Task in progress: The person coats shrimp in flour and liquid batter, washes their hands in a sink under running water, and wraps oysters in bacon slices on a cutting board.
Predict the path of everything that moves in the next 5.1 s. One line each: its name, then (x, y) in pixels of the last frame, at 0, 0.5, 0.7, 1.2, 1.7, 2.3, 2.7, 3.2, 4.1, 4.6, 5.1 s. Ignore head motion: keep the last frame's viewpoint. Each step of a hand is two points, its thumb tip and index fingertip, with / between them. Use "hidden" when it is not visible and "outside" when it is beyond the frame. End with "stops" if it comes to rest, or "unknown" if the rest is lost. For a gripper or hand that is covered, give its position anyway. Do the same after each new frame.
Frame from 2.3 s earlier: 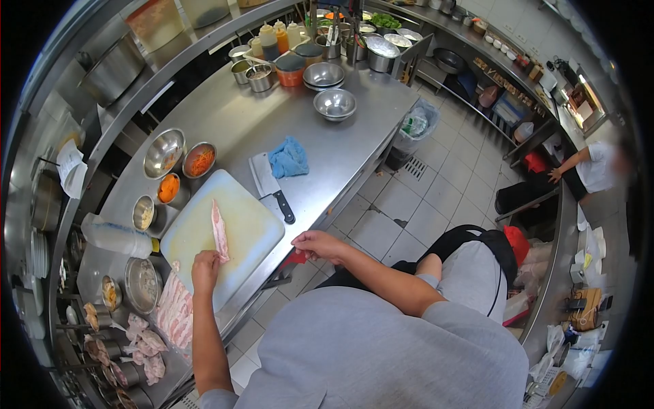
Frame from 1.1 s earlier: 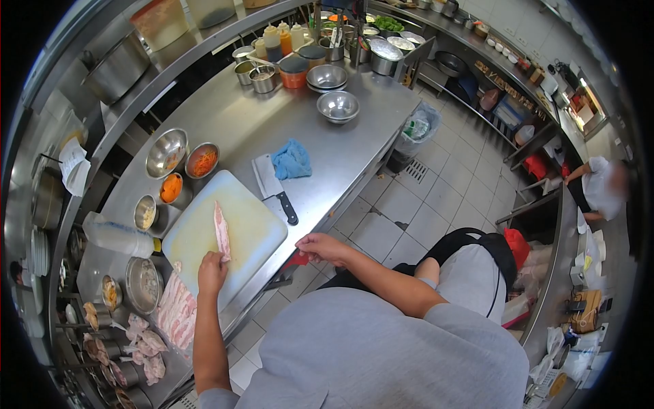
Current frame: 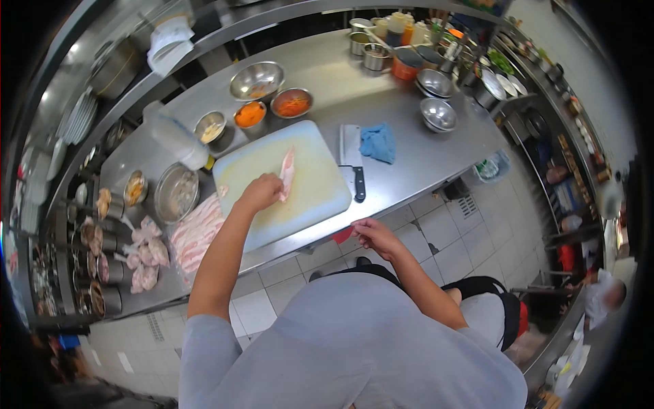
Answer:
left hand: (278, 191)/(280, 188) (273, 198)/(277, 194) (276, 197)/(278, 194) (279, 199)/(276, 181) (288, 194)/(274, 187) (286, 193)/(282, 191) (284, 192)/(280, 191) (271, 203)/(272, 191) (270, 200)/(267, 181) (269, 198)/(269, 192) (270, 188)/(273, 177)
right hand: (356, 225)/(352, 225) (353, 225)/(349, 225) (352, 226)/(348, 226) (354, 227)/(350, 228) (352, 226)/(348, 227) (355, 228)/(351, 228) (346, 234)/(343, 233) (317, 231)/(317, 221) (278, 196)/(277, 189) (274, 196)/(274, 187) (278, 187)/(279, 180)

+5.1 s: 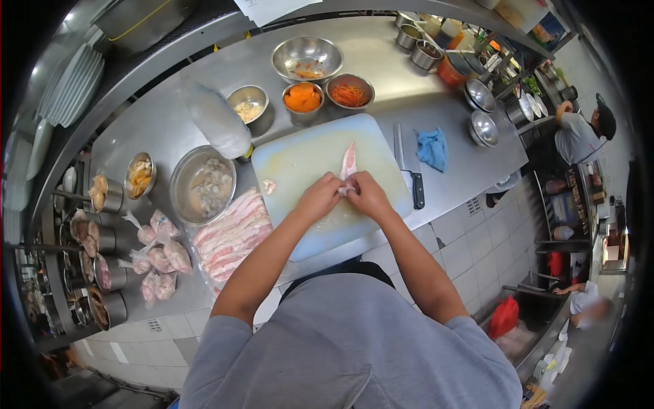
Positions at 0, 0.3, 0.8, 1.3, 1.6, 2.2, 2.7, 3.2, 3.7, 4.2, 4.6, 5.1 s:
bacon slice: (348, 169) (348, 169) (349, 170) (349, 168) (348, 169) (349, 164) (349, 164) (351, 154) (345, 150) (320, 189) (297, 209) (283, 221)
left hand: (341, 194)/(345, 181) (340, 185)/(341, 177) (341, 196)/(342, 189) (341, 190)/(343, 179) (343, 185)/(347, 171) (346, 178)/(347, 171) (347, 175)/(347, 163) (342, 151)/(334, 147) (334, 149)/(343, 152) (293, 170)/(317, 165) (306, 199)/(304, 191) (284, 229)/(278, 213)
right hand: (349, 192)/(349, 184) (352, 191)/(349, 181) (352, 196)/(348, 188) (352, 191)/(352, 178) (352, 184)/(351, 174) (351, 179)/(353, 170) (353, 169)/(353, 162) (354, 155)/(354, 144) (347, 152)/(348, 140) (321, 188)/(318, 184) (312, 215)/(300, 197) (284, 252)/(267, 238)

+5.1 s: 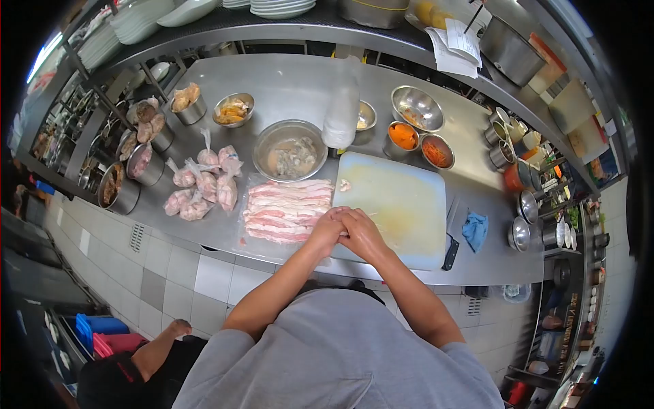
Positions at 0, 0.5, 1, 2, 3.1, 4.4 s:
bacon slice: (352, 213) (340, 215) (337, 226) hidden (349, 208) (349, 208)
small clear plastic bag: hidden hidden hidden hidden (411, 131) (345, 206)
left hand: (350, 220)/(350, 205) (329, 202)/(338, 203) (334, 206)/(344, 206) (363, 200)/(356, 177) (371, 159)/(344, 122) (343, 215)/(335, 200)
right hand: (341, 236)/(337, 216) (337, 221)/(342, 204) (341, 227)/(337, 206) (352, 58)/(356, 55) (426, 125)/(417, 118) (355, 217)/(358, 215)

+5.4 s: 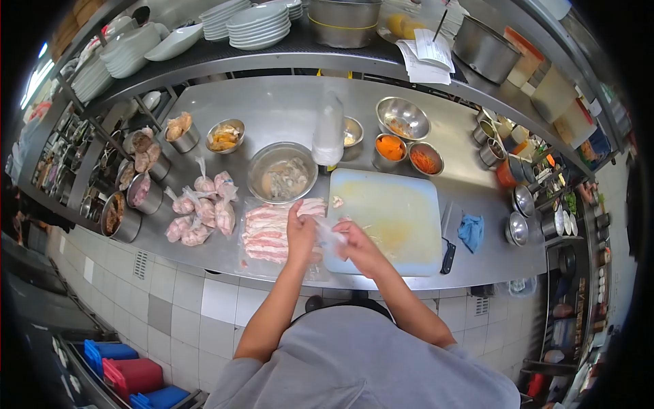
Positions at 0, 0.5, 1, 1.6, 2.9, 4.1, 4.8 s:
small clear plastic bag: (327, 235) (337, 229) (345, 249) (343, 253) (342, 253) (351, 197) (354, 184)
left hand: (316, 219)/(307, 200) (322, 215)/(317, 196) (334, 224)/(337, 214) (327, 240)/(328, 224) (327, 234)/(329, 225) (346, 193)/(344, 191) (342, 185)/(341, 179)
right hand: (338, 243)/(338, 226) (361, 225)/(355, 210) (426, 132)/(432, 127) (426, 113)/(429, 118) (428, 118)/(433, 119) (361, 204)/(357, 199) (358, 210)/(350, 206)

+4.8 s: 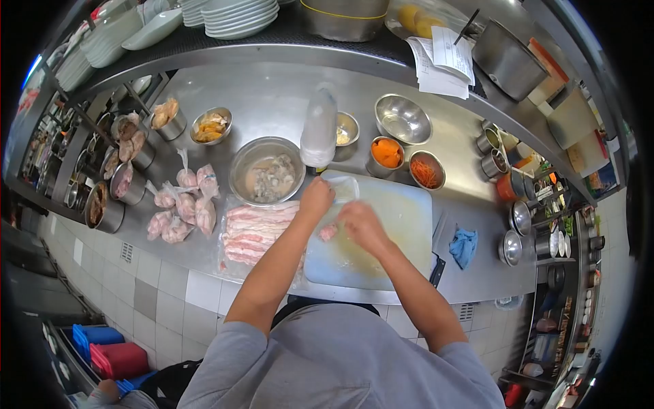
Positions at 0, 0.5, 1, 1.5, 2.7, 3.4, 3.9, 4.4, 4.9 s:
bacon slice: (328, 232) (334, 227) (341, 182) stops
small clear plastic bag: (343, 189) (344, 183) (336, 177) (337, 186) stops
bacon slice: hidden hidden hidden hidden (249, 259) (252, 257) (323, 249) (357, 234) (353, 239)
left hand: (331, 191)/(330, 184) (335, 186)/(327, 174) (337, 185)/(330, 178) (332, 188)/(328, 183) (235, 260)/(229, 256) (220, 244)/(210, 243) (285, 242)/(277, 243) (331, 274)/(334, 268) (325, 281)/(326, 277)
right hand: (344, 224)/(336, 218) (335, 231)/(329, 222) (341, 180)/(346, 174) (340, 184)/(343, 178) (269, 259)/(268, 251) (288, 270)/(294, 264) (366, 245)/(363, 239) (378, 207)/(375, 206) (373, 239)/(372, 224)

